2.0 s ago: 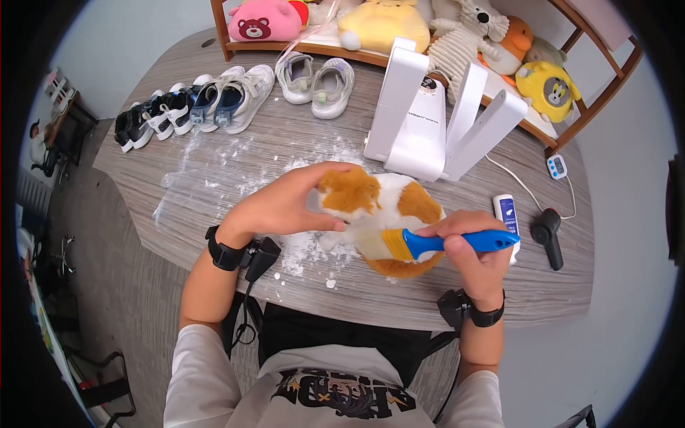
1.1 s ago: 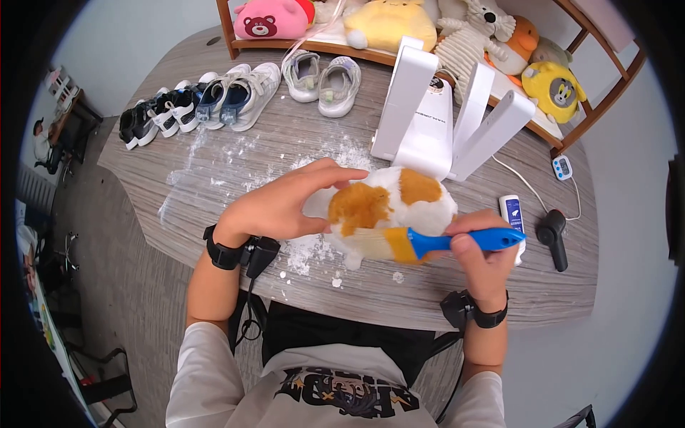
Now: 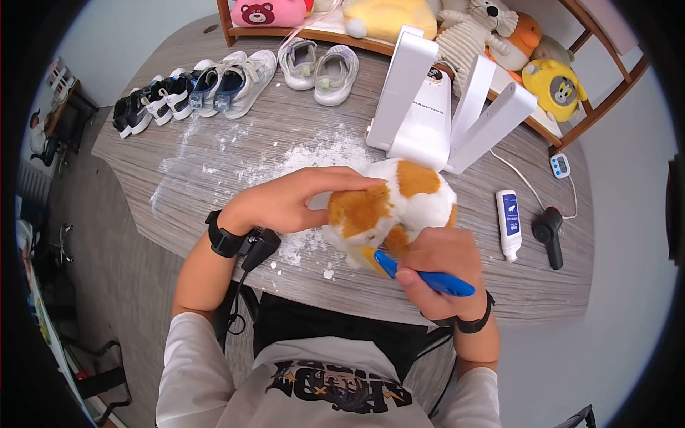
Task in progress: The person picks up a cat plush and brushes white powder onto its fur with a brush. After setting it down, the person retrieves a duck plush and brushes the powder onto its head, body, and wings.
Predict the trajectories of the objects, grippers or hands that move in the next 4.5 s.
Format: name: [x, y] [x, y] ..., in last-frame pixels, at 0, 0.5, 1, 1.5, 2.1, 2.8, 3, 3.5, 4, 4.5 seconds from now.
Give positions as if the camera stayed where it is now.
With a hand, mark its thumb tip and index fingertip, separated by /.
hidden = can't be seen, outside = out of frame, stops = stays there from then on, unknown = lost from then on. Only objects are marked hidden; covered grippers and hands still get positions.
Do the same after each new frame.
orange and white cat plush: [391, 209] [392, 207] [386, 217] [383, 218] [379, 214] [365, 200] stops
blue-handled paintbrush: [405, 273] [445, 224] [462, 208] [470, 243] [405, 265] [382, 293] [388, 257] [418, 271] [438, 263] [440, 260]
left hand: [326, 216]/[386, 184] [350, 258]/[384, 187] [325, 213]/[363, 164] [357, 207]/[372, 162] [352, 202]/[371, 160] [336, 175]/[355, 136] [338, 177]/[355, 136] [344, 174]/[355, 133] [349, 171]/[359, 133] [360, 166]/[370, 130]
right hand: [396, 275]/[401, 267] [462, 234]/[464, 232] [472, 194]/[470, 200] [465, 219]/[465, 232] [390, 286]/[404, 271] [379, 323]/[372, 300] [373, 279]/[381, 259] [415, 290]/[417, 266] [433, 298]/[435, 281] [433, 273]/[442, 260]

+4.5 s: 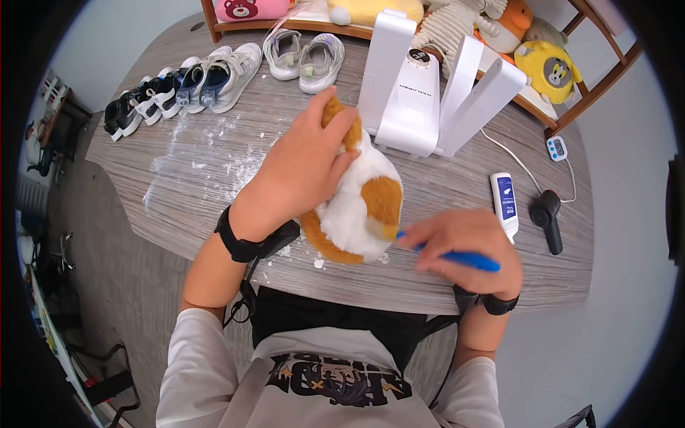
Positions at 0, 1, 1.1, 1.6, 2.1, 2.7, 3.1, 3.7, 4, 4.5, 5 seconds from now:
orange and white cat plush: [351, 187] [350, 186] [350, 186] [351, 188] [344, 199] [339, 201] [339, 198] [343, 187] [340, 184] [339, 184] [338, 201]
blue-handled paintbrush: [428, 245] [436, 217] [431, 227] [445, 233] [430, 204] [429, 197] [443, 201] [443, 198] [465, 206] [476, 189] [445, 183]
left hand: [344, 152]/[352, 114] [341, 147]/[357, 111] [342, 148]/[356, 110] [351, 148]/[349, 112] [359, 164]/[375, 123] [351, 163]/[363, 127] [346, 154]/[350, 117] [335, 132]/[326, 102] [329, 128]/[318, 101] [328, 129]/[315, 102] [335, 160]/[337, 123]
right hand: [422, 259]/[430, 246] [429, 236]/[429, 219] [422, 238]/[418, 220] [436, 255]/[434, 237] [420, 225]/[417, 208] [417, 211]/[411, 191] [429, 221]/[422, 205] [439, 204]/[434, 195] [462, 217]/[457, 211] [477, 199]/[470, 192] [435, 190]/[432, 180]

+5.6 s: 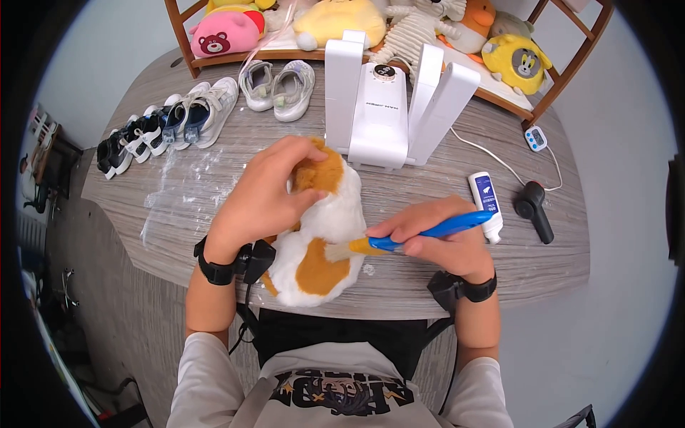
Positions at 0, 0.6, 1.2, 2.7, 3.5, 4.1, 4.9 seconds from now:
orange and white cat plush: [316, 225] [324, 223] [341, 216] [342, 207] [338, 208] [336, 208] [343, 207]
blue-handled paintbrush: [407, 238] [392, 226] [413, 212] [413, 195] [389, 235] [356, 248] [334, 270]
left hand: [316, 194]/[318, 159] [318, 192]/[314, 156] [302, 193]/[287, 163] [304, 231]/[313, 178] [275, 217]/[322, 204] stops
right hand: [398, 242]/[392, 233] [388, 237]/[382, 227] [393, 220]/[394, 213] [404, 189]/[407, 185] [379, 243]/[381, 236] [344, 260]/[345, 250] [333, 290]/[325, 277]

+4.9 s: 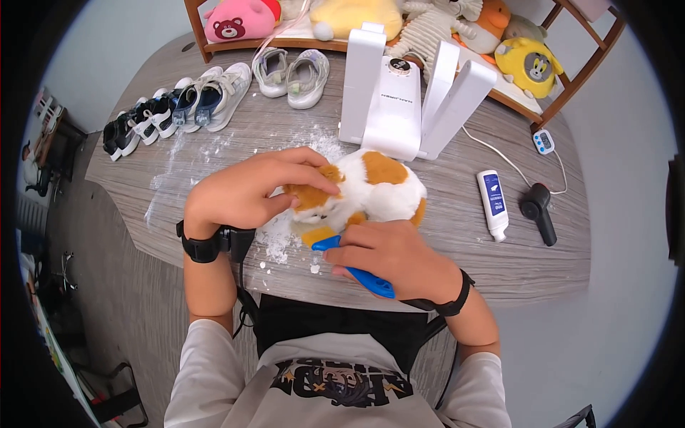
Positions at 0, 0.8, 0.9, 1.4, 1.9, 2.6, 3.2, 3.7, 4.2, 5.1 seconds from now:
orange and white cat plush: [355, 195] [362, 194] [360, 193] [270, 160] [271, 142] [279, 145] stops
blue-handled paintbrush: [345, 257] [383, 246] [384, 242] [414, 230] [392, 225] [451, 208] [442, 204] [430, 210] [445, 200] [435, 204]
orange and white duck plush: [487, 26] [487, 26] [487, 26] [487, 26] [487, 26] [487, 26] [485, 26] [482, 29] [500, 14] outside
left hand: [287, 203]/[336, 192] [315, 224]/[344, 164] [313, 222]/[335, 169] [217, 169]/[224, 136] [215, 150]/[232, 111] [490, 15]/[489, 5] [503, 14]/outside [506, 26]/[494, 5] [522, 10]/outside outside
right hand: [342, 278]/[336, 264] [376, 273]/[368, 260] [377, 259]/[370, 245] [403, 247]/[395, 230] [385, 239]/[381, 225] [448, 191]/[436, 213] [442, 187]/[432, 215] [428, 200]/[420, 215] [442, 187]/[432, 200] [438, 184]/[427, 204]

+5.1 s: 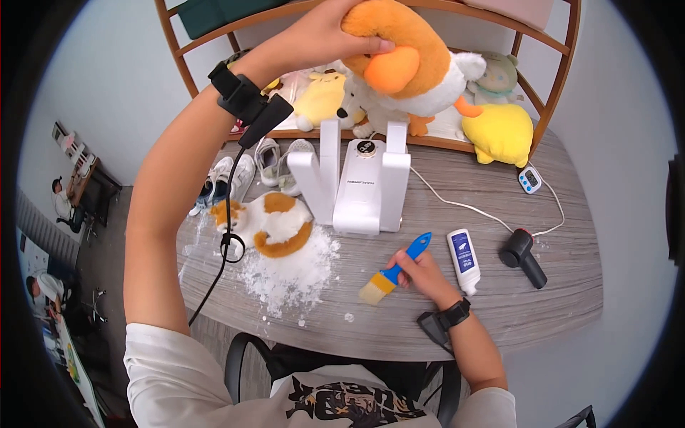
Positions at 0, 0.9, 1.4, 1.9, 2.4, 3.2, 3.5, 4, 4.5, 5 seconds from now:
blue-handled paintbrush: [395, 270] [424, 248] [391, 253] [409, 256] [372, 281] [394, 261] [437, 267] [385, 278] [398, 271] [381, 258]
orange and white duck plush: [407, 66] [290, 261] [330, 254] [341, 257] [346, 256] [351, 256] [355, 258] [351, 263] stops
left hand: [392, 48]/[393, 8] [246, 261]/[268, 185] [303, 265]/[307, 197] [330, 283]/[307, 201] [338, 279]/[314, 203] [340, 277]/[320, 206] [343, 279]/[330, 218] [341, 287]/[324, 222] [338, 292]/[325, 226] [338, 292]/[328, 226]
right hand: [395, 253]/[389, 270] [436, 231]/[422, 241] [410, 243]/[396, 242] [436, 248]/[417, 247] [393, 309]/[384, 284] [418, 286]/[405, 262] [458, 258]/[445, 257] [398, 295]/[392, 280] [426, 278]/[412, 270] [382, 270]/[380, 265]

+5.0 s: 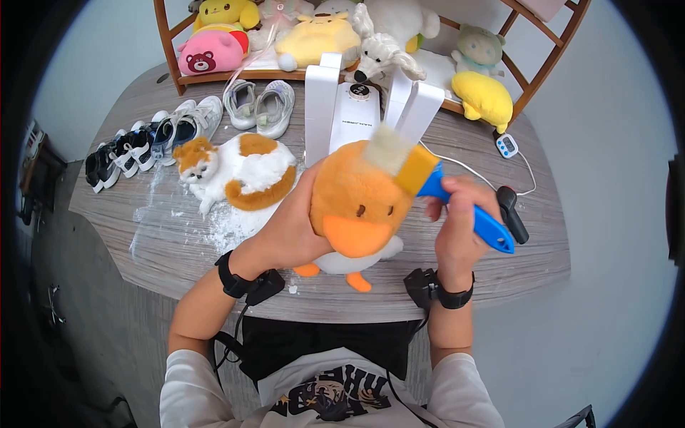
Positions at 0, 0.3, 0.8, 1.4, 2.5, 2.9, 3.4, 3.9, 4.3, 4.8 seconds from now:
blue-handled paintbrush: [441, 186] [452, 192] [429, 196] [438, 218] [456, 202] [446, 201] [416, 236] [412, 219] [403, 227] [399, 246]
orange and white duck plush: [358, 212] [346, 208] [335, 198] [336, 194] [336, 194] [336, 194] [330, 196] [319, 198] [314, 195] [313, 195]
left hand: [361, 241]/[344, 160] [352, 234]/[334, 155] [337, 217]/[317, 150] [338, 216]/[317, 148] [337, 215]/[316, 148] [338, 217]/[314, 146] [329, 230]/[298, 130] [304, 184]/[291, 129] [297, 174]/[285, 138] [294, 170]/[277, 138]
right hand: [444, 200]/[437, 195] [475, 188]/[459, 191] [455, 186]/[433, 194] [438, 187]/[426, 218] [450, 182]/[444, 194] [434, 202]/[432, 193] [398, 247]/[402, 245] [392, 223]/[402, 205] [388, 241]/[399, 219] [376, 255]/[385, 240]

